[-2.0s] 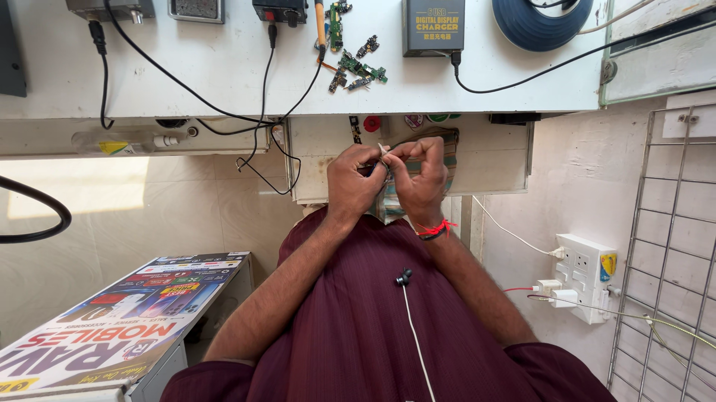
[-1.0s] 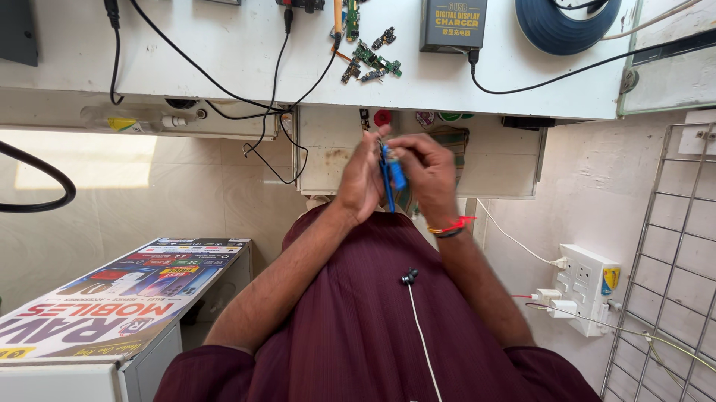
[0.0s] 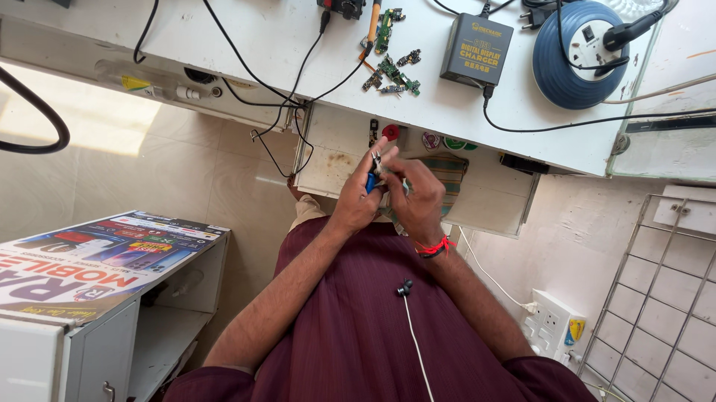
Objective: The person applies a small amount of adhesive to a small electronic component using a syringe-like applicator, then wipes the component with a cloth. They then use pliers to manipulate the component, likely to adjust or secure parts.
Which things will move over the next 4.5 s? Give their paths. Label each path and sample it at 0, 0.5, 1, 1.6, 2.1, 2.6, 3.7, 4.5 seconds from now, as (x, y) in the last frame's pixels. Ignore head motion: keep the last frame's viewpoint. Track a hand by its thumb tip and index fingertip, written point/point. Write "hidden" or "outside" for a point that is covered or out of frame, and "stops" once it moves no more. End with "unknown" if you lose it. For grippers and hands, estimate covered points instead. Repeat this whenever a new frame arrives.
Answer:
blue-handled cutting pliers: (373, 178) (375, 177) (373, 167) (359, 159) (358, 150) (366, 150) (360, 161) (357, 161)
striped green and beige cloth: (434, 184) (441, 184) (428, 180) (429, 182) (422, 176) (401, 181) (428, 176) (434, 177)
left hand: (374, 192)/(381, 139) (374, 190)/(388, 137) (373, 183)/(384, 129) (369, 174)/(374, 122) (363, 170)/(369, 118) (371, 151)/(373, 111) (366, 139)/(403, 130) (359, 142)/(401, 126)
right hand: (387, 173)/(388, 163) (389, 162)/(388, 152) (389, 153)/(389, 149) (377, 154)/(379, 149) (371, 169)/(370, 164) (397, 153)/(397, 151) (378, 145)/(380, 139) (381, 148)/(384, 143)

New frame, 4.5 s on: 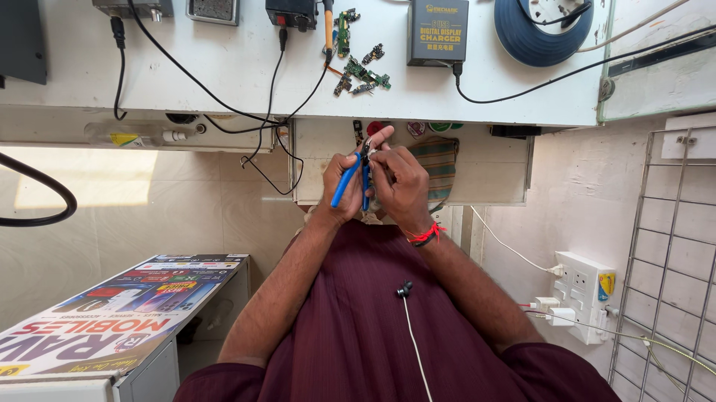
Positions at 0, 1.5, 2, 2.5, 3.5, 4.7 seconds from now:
striped green and beige cloth: (432, 174) (433, 173) (422, 182) (418, 185) (419, 180) (423, 174)
left hand: (352, 158)/(389, 131) (359, 158)/(381, 129) (351, 158)/(380, 128) (352, 164)/(384, 135) (345, 162)/(359, 141) (359, 162)/(368, 139)
right hand: (375, 159)/(377, 153) (378, 161)/(379, 157) (383, 155)/(384, 154) (361, 178)/(374, 166) (359, 171)/(359, 161) (370, 167)/(376, 162)

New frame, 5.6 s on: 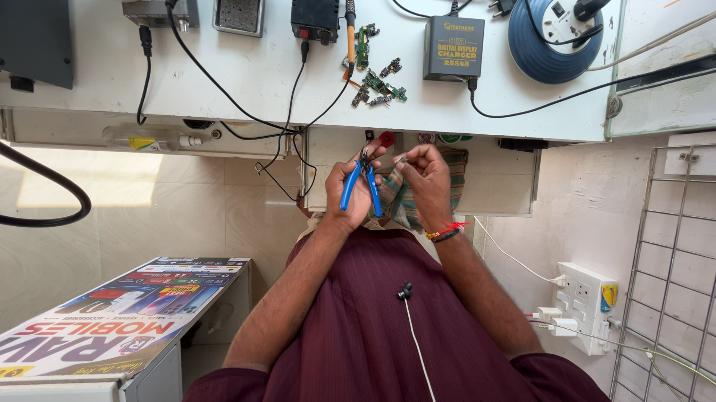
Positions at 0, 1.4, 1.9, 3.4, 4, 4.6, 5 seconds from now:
blue-handled cutting pliers: (362, 181) (394, 190) (384, 181) (365, 186) (373, 181) (351, 160) (347, 140)
striped green and beige cloth: (418, 190) (454, 193) (436, 207) (437, 190) (443, 187) (428, 192) (431, 185)
left hand: (351, 161)/(377, 138) (414, 194)/(416, 167) (394, 186)/(388, 163) (372, 176)/(366, 172) (383, 180)/(376, 166) (349, 165)/(353, 142) (354, 131)/(350, 117)
right hand: (400, 163)/(408, 156) (429, 195)/(425, 188) (416, 179)/(412, 175) (414, 171)/(416, 195) (401, 179)/(405, 189) (457, 177)/(459, 190) (462, 193)/(461, 206)

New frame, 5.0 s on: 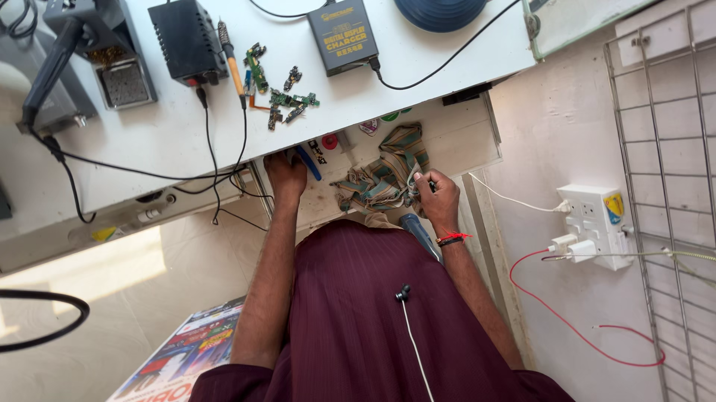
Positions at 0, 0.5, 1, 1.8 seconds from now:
striped green and beige cloth: (386, 176) (382, 177) (408, 186) (409, 190)
left hand: (297, 153)/(288, 141) (333, 188)/(313, 152) (379, 188)/(366, 165) (419, 205)/(413, 193)
right hand: (418, 174)/(422, 186) (417, 166)/(415, 145) (422, 131)/(425, 112) (411, 135)/(418, 119)

